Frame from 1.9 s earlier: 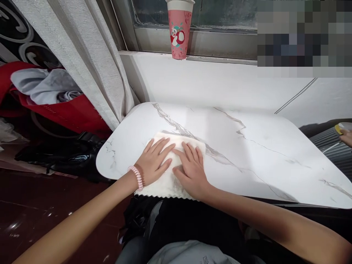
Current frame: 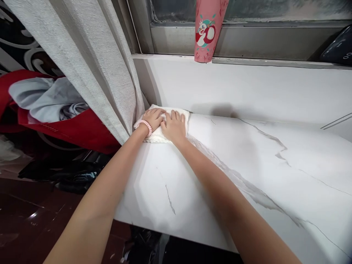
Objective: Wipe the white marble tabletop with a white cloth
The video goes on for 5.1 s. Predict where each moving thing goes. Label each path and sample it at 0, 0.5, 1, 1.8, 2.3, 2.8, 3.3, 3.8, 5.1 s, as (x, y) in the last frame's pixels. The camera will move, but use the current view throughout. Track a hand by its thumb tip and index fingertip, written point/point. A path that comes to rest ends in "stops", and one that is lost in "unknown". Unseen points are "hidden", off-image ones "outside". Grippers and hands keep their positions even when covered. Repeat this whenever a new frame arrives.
white cleaning cloth: (164, 125) (154, 158) (149, 188) (178, 134) (191, 122) (194, 136) (207, 211) (217, 180) (214, 124)
left hand: (161, 117)/(165, 114) (149, 149)/(156, 139) (145, 177)/(153, 161) (177, 125)/(179, 121) (190, 114)/(191, 110) (193, 128)/(195, 123) (205, 194)/(200, 172) (218, 171)/(212, 151) (216, 117)/(214, 111)
right hand: (164, 121)/(166, 114) (153, 156)/(156, 142) (150, 191)/(153, 167) (181, 130)/(179, 121) (194, 118)/(192, 111) (198, 133)/(196, 123) (216, 210)/(208, 182) (224, 173)/(214, 158) (223, 116)/(217, 112)

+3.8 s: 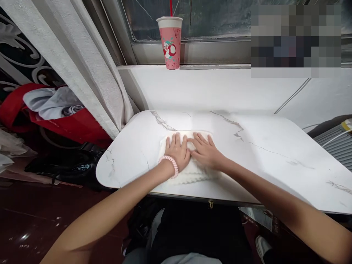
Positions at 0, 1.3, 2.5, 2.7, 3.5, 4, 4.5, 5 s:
white cleaning cloth: (188, 157) (190, 118) (203, 171) (209, 182) (208, 134) (209, 123) (210, 122) (211, 126)
left hand: (188, 149)/(185, 137) (191, 111)/(190, 107) (208, 161)/(202, 146) (214, 170)/(209, 152) (210, 122)/(208, 118) (210, 112)/(209, 109) (210, 109)/(208, 107) (209, 116)/(208, 113)
right hand: (191, 149)/(186, 141) (195, 110)/(192, 107) (211, 158)/(207, 146) (220, 166)/(213, 153) (214, 124)/(211, 119) (214, 112)/(212, 109) (214, 110)/(212, 108) (216, 117)/(214, 113)

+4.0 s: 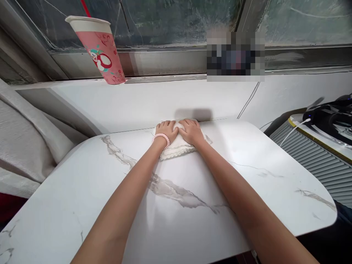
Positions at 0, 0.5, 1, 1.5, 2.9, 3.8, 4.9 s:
white cleaning cloth: (178, 139) (178, 138) (180, 144) (199, 203) (194, 134) (234, 198) (228, 134)
left hand: (176, 127)/(175, 123) (175, 124)/(174, 121) (174, 133)/(174, 129) (200, 186)/(194, 167) (195, 124)/(192, 119) (238, 185)/(222, 162) (232, 125)/(224, 119)
right hand: (180, 128)/(178, 124) (180, 125)/(178, 122) (182, 133)/(180, 128) (205, 184)/(200, 166) (200, 121)/(197, 118) (237, 179)/(228, 160) (231, 122)/(227, 117)

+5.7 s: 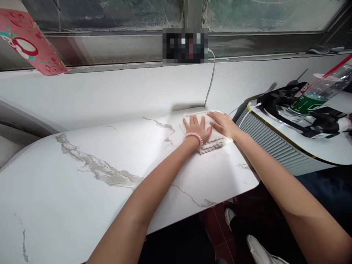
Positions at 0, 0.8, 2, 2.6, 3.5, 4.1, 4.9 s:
white cleaning cloth: (207, 133) (220, 177) (201, 121) (213, 132) (210, 157) (179, 123) (181, 158)
left hand: (211, 126)/(203, 117) (227, 173)/(217, 152) (204, 113)/(199, 108) (216, 126)/(209, 117) (213, 151)/(205, 136) (181, 114)/(179, 109) (186, 151)/(182, 137)
right hand: (210, 122)/(206, 115) (225, 164)/(219, 147) (204, 111)/(201, 105) (215, 122)/(213, 114) (210, 144)/(207, 132) (182, 112)/(182, 107) (185, 146)/(187, 134)

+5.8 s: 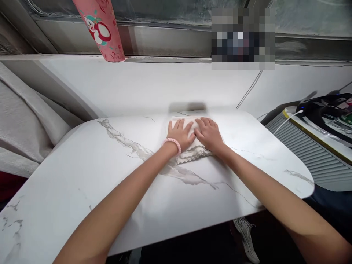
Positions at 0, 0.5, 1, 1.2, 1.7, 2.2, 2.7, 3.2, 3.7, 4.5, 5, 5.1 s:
white cleaning cloth: (193, 140) (183, 123) (183, 133) (185, 151) (181, 208) (183, 206) (167, 173) (154, 134) (153, 124) (148, 156) (104, 227) (107, 206)
left hand: (195, 133)/(192, 123) (184, 115)/(182, 109) (181, 125)/(180, 118) (184, 143)/(181, 132) (183, 193)/(178, 168) (188, 193)/(185, 171) (163, 156)/(167, 148) (149, 122)/(152, 117) (149, 112)/(150, 108) (143, 146)/(145, 137) (101, 204)/(111, 183) (101, 186)/(111, 170)
right hand: (197, 129)/(196, 121) (186, 112)/(187, 109) (185, 123)/(186, 116) (187, 139)/(188, 129) (189, 189)/(189, 166) (192, 201)/(184, 177) (168, 160)/(164, 158) (154, 123)/(152, 118) (154, 111)/(153, 110) (148, 146)/(146, 136) (97, 212)/(90, 189) (97, 191)/(92, 173)

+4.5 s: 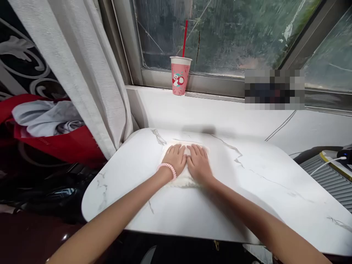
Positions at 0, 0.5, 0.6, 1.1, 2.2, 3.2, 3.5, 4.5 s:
white cleaning cloth: (186, 164) (157, 208) (158, 193) (170, 141) (137, 163) (132, 192) (140, 164) (179, 141)
left hand: (184, 155)/(184, 148) (157, 189)/(160, 177) (156, 176)/(159, 168) (169, 131)/(171, 129) (136, 156)/(140, 147) (131, 181)/(136, 166) (141, 156)/(145, 147) (176, 135)/(177, 130)
right hand: (189, 155)/(186, 147) (158, 193)/(153, 175) (157, 179)/(153, 164) (171, 132)/(171, 130) (134, 160)/(140, 147) (130, 188)/(135, 168) (140, 160)/(144, 148) (179, 137)/(177, 131)

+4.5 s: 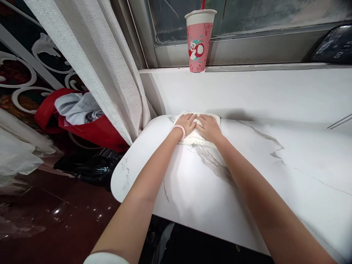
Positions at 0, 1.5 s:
white cleaning cloth: (197, 129) (244, 196)
left hand: (194, 123)/(195, 117) (244, 182)/(236, 162)
right hand: (197, 125)/(195, 119) (248, 192)/(238, 169)

